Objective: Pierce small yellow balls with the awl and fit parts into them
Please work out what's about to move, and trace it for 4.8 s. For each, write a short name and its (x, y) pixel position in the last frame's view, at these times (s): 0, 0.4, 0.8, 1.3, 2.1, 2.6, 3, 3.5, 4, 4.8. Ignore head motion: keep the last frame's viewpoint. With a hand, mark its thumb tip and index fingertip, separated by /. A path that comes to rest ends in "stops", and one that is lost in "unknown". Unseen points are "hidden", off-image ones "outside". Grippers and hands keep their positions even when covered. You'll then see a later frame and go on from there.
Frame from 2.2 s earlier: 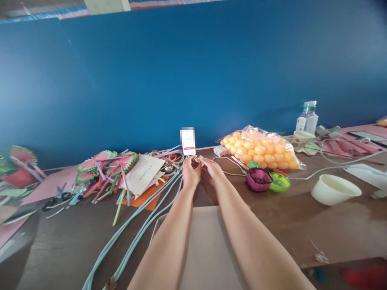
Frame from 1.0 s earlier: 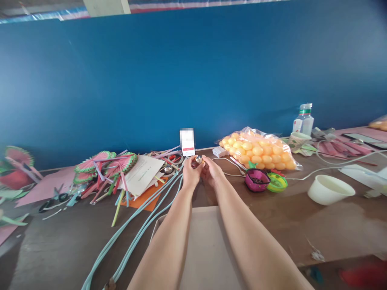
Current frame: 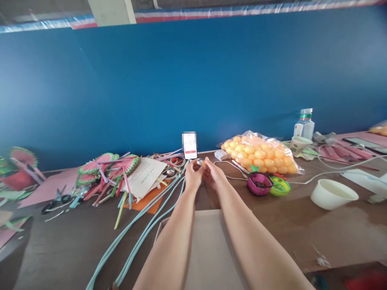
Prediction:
small yellow ball with metal fitting: (200, 163) (200, 163) (191, 163) (192, 165) stops
left hand: (204, 166)/(200, 160) (204, 166)/(200, 160) (196, 163)/(192, 163) (196, 163)/(193, 164) (197, 164)/(195, 164) (198, 164)/(195, 164) (197, 163)/(193, 164) (194, 163)/(191, 163) (186, 163)/(190, 163) (188, 162)/(190, 163)
right hand: (204, 158)/(203, 162) (204, 160)/(204, 162) (205, 162)/(207, 164) (211, 148)/(212, 148) (266, 186)/(261, 186) unknown

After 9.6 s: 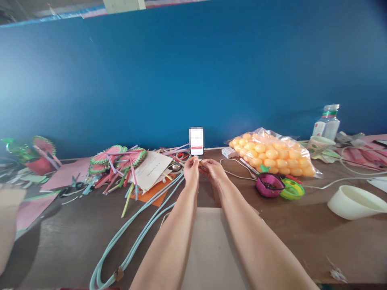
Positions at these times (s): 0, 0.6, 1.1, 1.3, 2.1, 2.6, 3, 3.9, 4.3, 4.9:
small yellow ball with metal fitting: (200, 164) (201, 164) (200, 162) (201, 162) (199, 164) (200, 163) (199, 164) (193, 164) (191, 163) (193, 161)
wooden-handled hammer: hidden hidden hidden hidden hidden hidden hidden (229, 185) (226, 172) (225, 173)
left hand: (198, 158)/(197, 158) (197, 158)/(197, 158) (196, 156)/(197, 156) (197, 156)/(197, 156) (198, 158)/(200, 160) (198, 159)/(200, 160) (199, 158)/(200, 160) (188, 160)/(189, 161) (185, 158)/(185, 158) (187, 159)/(186, 157)
right hand: (199, 161)/(204, 163) (198, 161)/(203, 163) (202, 156)/(205, 161) (202, 155)/(206, 161) (200, 160)/(202, 162) (200, 161)/(202, 163) (200, 161)/(201, 163) (212, 177)/(213, 173) (213, 163)/(209, 157) (211, 164)/(207, 159)

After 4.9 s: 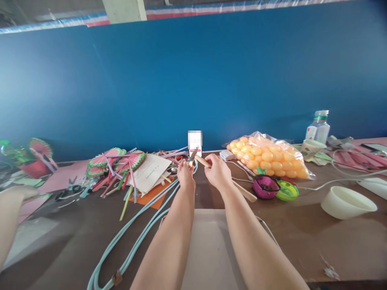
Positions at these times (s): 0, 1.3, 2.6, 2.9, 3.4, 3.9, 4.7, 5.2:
wooden-handled hammer: (223, 175) (222, 174) (223, 178) (223, 178) (223, 177) (223, 178) (229, 186) (234, 190)
left hand: (186, 162)/(185, 160) (186, 162)/(186, 159) (184, 162)/(187, 164) (184, 162)/(187, 165) (185, 162)/(187, 164) (185, 162)/(188, 163) (187, 162)/(190, 162) (194, 160)/(196, 158)
right hand: (209, 167)/(205, 162) (209, 166)/(204, 161) (209, 168)/(204, 163) (209, 168)/(205, 163) (209, 167)/(205, 162) (209, 167)/(205, 162) (215, 177)/(214, 175) (202, 161)/(200, 161)

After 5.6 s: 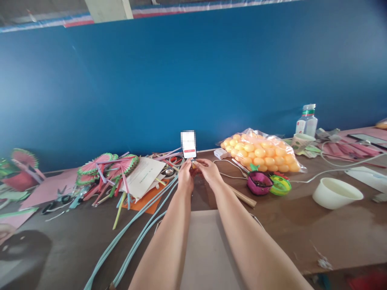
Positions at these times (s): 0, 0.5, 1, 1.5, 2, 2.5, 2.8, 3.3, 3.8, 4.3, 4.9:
right hand: (194, 162)/(194, 161) (197, 158)/(196, 161) (194, 161)/(195, 160) (199, 158)/(196, 157) (199, 158)/(197, 155) (200, 158)/(198, 154) (199, 158)/(197, 154) (196, 160)/(196, 155) (197, 159)/(195, 156) (195, 161)/(194, 157) (194, 162)/(194, 159)

